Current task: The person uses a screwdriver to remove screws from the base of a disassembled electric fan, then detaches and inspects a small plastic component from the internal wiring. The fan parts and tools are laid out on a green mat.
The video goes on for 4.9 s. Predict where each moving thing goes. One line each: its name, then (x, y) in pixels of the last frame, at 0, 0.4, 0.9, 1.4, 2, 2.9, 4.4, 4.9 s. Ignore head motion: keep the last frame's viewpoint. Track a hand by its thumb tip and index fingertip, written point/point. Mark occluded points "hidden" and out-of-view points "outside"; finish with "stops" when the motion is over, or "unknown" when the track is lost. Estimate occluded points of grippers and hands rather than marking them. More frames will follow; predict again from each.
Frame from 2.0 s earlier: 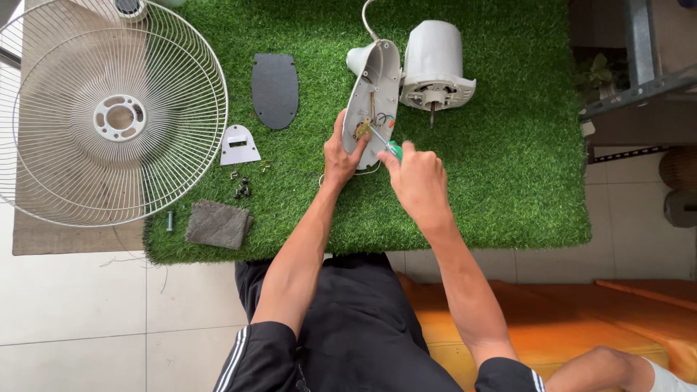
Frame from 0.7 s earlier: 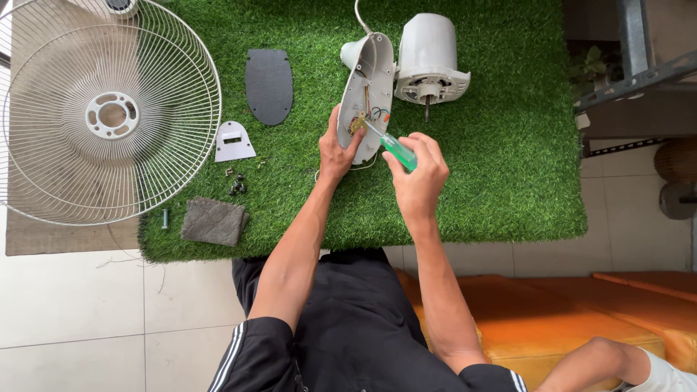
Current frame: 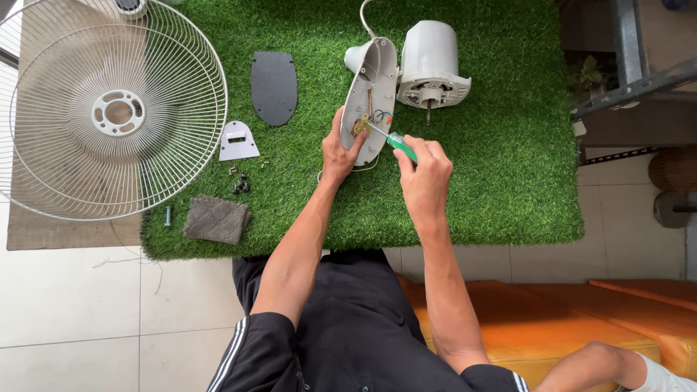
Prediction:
left hand: (365, 132)/(345, 105) (365, 131)/(346, 105) (364, 130)/(345, 105) (365, 131)/(336, 99) (363, 125)/(363, 120) (359, 126)/(365, 120) (365, 125)/(364, 121) (361, 117)/(362, 116)

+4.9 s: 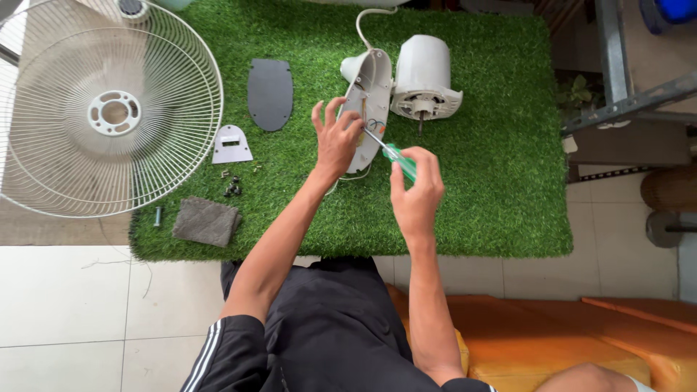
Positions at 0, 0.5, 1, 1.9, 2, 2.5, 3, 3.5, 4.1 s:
green-handled screwdriver: (391, 152) (393, 159) (409, 159) (400, 169) stops
small metal screw: (363, 127) (340, 133) (289, 164) (230, 153) (224, 152) hidden hidden hidden hidden
left hand: (361, 127)/(362, 125) (335, 136)/(337, 130) (287, 166)/(283, 161) (230, 157)/(229, 153) (223, 154)/(223, 152) (260, 181)/(259, 176) (254, 192)/(254, 181) (260, 191)/(264, 188) (262, 183)/(263, 183)
right hand: (396, 164)/(405, 155) (418, 161)/(425, 155) (416, 177)/(415, 166) (408, 184)/(401, 169) stops

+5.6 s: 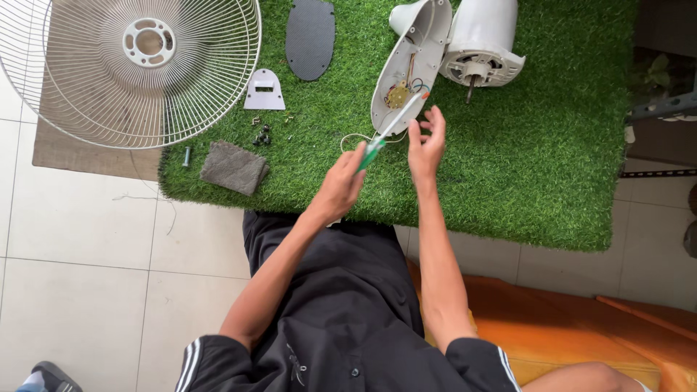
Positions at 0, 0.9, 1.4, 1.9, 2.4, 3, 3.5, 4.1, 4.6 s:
green-handled screwdriver: (378, 143) (355, 142) (355, 142) (363, 129) (372, 123) (369, 113) stops
white fan base housing with wiring: (411, 68) (398, 65) (397, 63) (392, 58) stops
left hand: (363, 173)/(363, 142) (343, 171)/(339, 145) (345, 171)/(342, 143) (359, 161)/(359, 137) (371, 152)/(374, 129) (354, 132)/(363, 118) (372, 130)/(358, 113) (373, 131)/(363, 119) (367, 141)/(365, 122)
right hand: (413, 122)/(433, 108) (394, 120)/(410, 102) (393, 121)/(410, 101) (393, 106)/(411, 88) stops

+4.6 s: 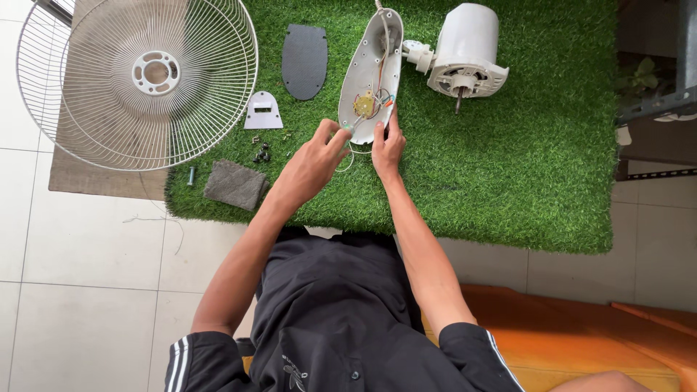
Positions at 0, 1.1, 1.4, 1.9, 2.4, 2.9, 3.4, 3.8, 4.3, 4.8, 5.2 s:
green-handled screwdriver: (348, 132) (340, 132) (342, 133) (347, 136) (343, 134) (341, 138) stops
left hand: (350, 155)/(347, 137) (333, 153)/(346, 129) (353, 148)/(332, 134) (346, 156)/(341, 142) (337, 156)/(343, 145) (344, 146)/(335, 131) (343, 156)/(339, 141) (337, 154)/(327, 136) (335, 151)/(329, 141) (313, 167)/(327, 146) (342, 154)/(327, 145)
right hand: (381, 124)/(394, 100) (379, 122)/(394, 99) (381, 122)/(395, 101) (382, 123)/(393, 102) (377, 120)/(382, 108) (378, 123)/(378, 112) stops

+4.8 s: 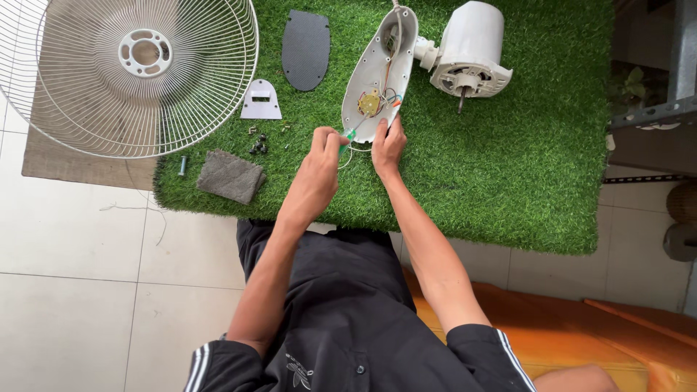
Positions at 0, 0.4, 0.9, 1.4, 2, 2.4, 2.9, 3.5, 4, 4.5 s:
left hand: (325, 161)/(341, 140) (354, 149)/(339, 138) (349, 155)/(348, 141) (360, 154)/(353, 138) (354, 152)/(353, 130) (353, 164)/(359, 140) (351, 162)/(361, 146) (356, 155)/(355, 144) (360, 153)/(348, 130) (359, 155)/(352, 140)

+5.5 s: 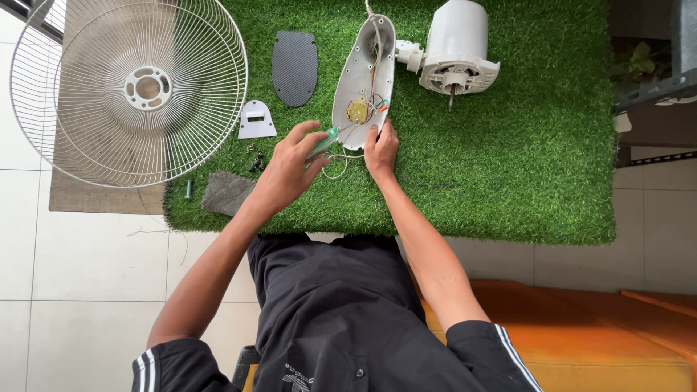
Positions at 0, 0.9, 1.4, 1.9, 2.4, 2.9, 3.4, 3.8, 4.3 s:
left hand: (327, 160)/(325, 136) (321, 146)/(317, 130) (322, 158)/(324, 139) (322, 152)/(319, 136) (321, 156)/(320, 142) (312, 162)/(319, 138) (322, 151)/(310, 138) (321, 167)/(322, 144) (322, 162)/(319, 140)

